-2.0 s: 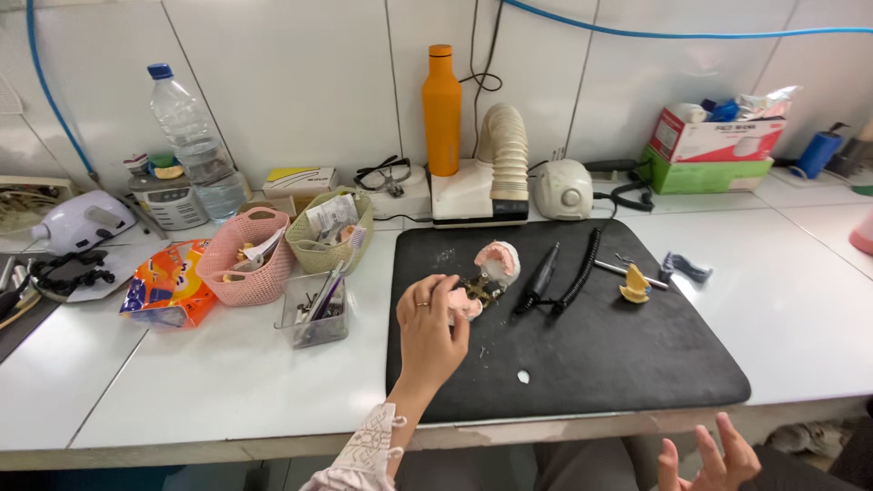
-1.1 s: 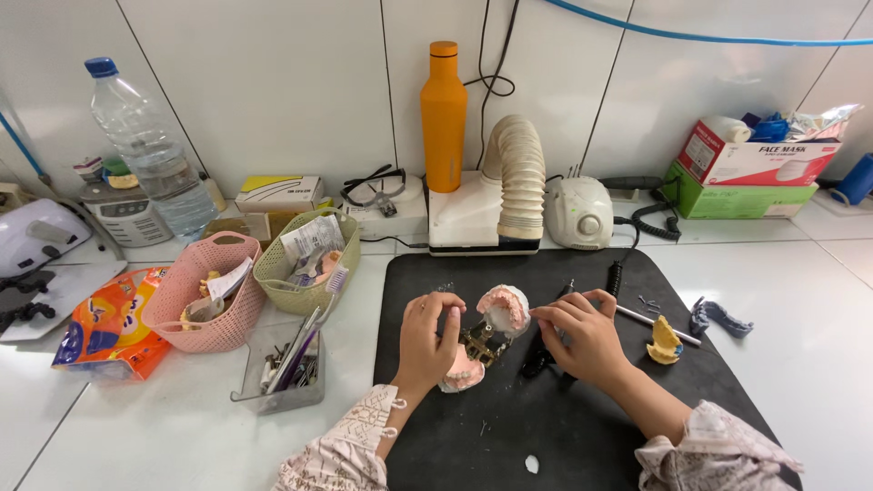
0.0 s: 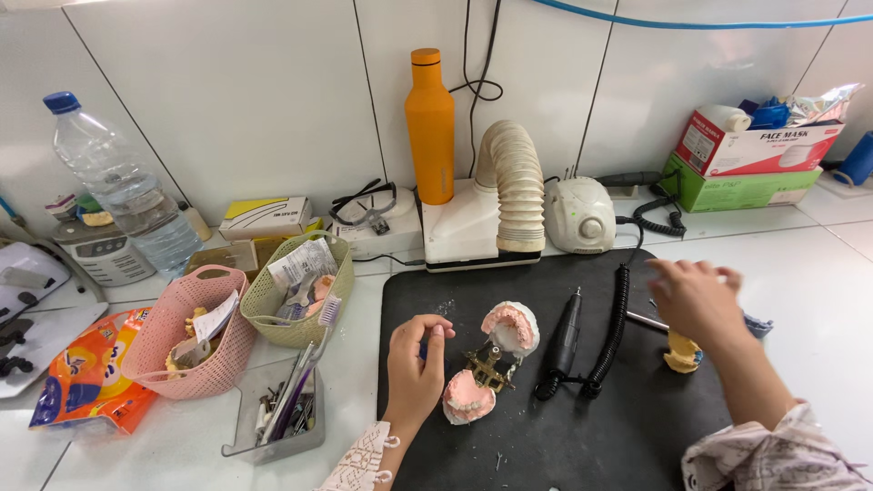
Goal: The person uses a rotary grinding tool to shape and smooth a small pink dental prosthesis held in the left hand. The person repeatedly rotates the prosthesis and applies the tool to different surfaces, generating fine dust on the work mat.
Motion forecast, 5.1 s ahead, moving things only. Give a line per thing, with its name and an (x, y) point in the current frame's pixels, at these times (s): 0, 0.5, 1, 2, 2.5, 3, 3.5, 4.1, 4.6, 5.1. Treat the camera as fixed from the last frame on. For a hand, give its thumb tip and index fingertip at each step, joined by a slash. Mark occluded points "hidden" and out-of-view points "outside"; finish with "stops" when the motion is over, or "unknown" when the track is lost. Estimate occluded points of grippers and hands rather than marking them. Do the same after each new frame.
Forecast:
black rotary grinding handpiece: (561, 342) (560, 322) (557, 426) (624, 306) (573, 247) (577, 251) (582, 253) (628, 253) (592, 420) (561, 454)
small pale dental prosthesis: hidden hidden hidden hidden hidden hidden hidden (484, 376) (494, 398) (495, 400)
left hand: (439, 328)/(447, 329) (451, 343)/(457, 337) (504, 380)/(526, 371) (484, 390)/(485, 352) (473, 393)/(484, 368) (463, 402)/(467, 370) (463, 402)/(447, 398) (480, 388)/(474, 375) (498, 406)/(481, 398) (499, 408)/(483, 402)
right hand: (647, 288)/(641, 263) (570, 314)/(557, 288) (537, 430)/(555, 411) (601, 274)/(611, 257) (561, 233)/(574, 221) (569, 235)/(583, 228) (571, 235)/(586, 228) (604, 229)/(619, 198) (559, 423)/(568, 386) (557, 465)/(555, 431)

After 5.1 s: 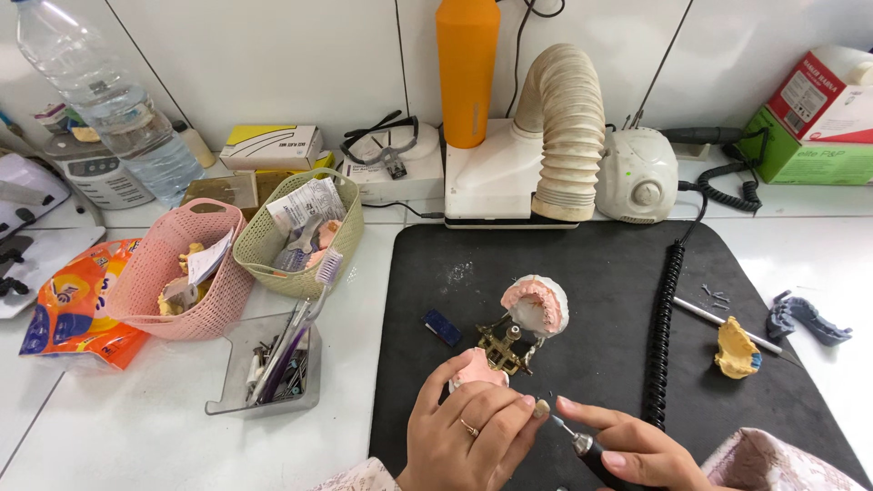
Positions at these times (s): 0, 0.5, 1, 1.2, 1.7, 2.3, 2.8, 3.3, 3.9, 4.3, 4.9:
black rotary grinding handpiece: (611, 472) (602, 476) (594, 481) (594, 482) (597, 481) (620, 477) (636, 481) outside (673, 448) (675, 453) (668, 457)
small pale dental prosthesis: (542, 408) (544, 422) (545, 425) (547, 423) (547, 425) (544, 414) (543, 413) (544, 417) (546, 425) (549, 431) (544, 440)
left hand: (544, 417)/(527, 410) (548, 436)/(528, 422) (547, 437)/(525, 429) (548, 437)/(529, 429) (547, 440)/(531, 431) (549, 424)/(525, 420) (547, 422)/(527, 413) (542, 421)/(529, 412) (549, 433)/(534, 420) (554, 439)/(533, 428) (549, 444)/(530, 435)
right hand: (602, 479)/(608, 447) (600, 459)/(584, 442) (603, 467)/(578, 443) (603, 468)/(583, 459) (604, 486)/(610, 468) (593, 489)/(606, 456) (602, 484)/(609, 439) outside/(610, 441) (612, 399)/(603, 368) (612, 400)/(602, 368) (606, 407)/(597, 375)

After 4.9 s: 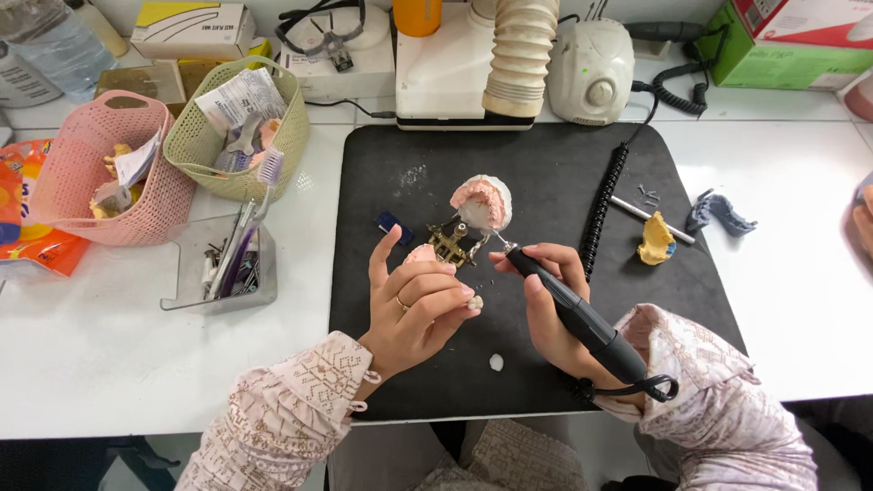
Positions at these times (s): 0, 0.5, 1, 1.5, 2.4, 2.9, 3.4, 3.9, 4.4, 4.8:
black rotary grinding handpiece: (576, 314) (577, 313) (577, 315) (579, 335) (576, 368) stops
right hand: (532, 277)/(528, 252) (531, 278)/(527, 249) (529, 281)/(527, 252) (532, 310)/(531, 272) (531, 360)/(532, 328) (518, 363)/(523, 328) stops

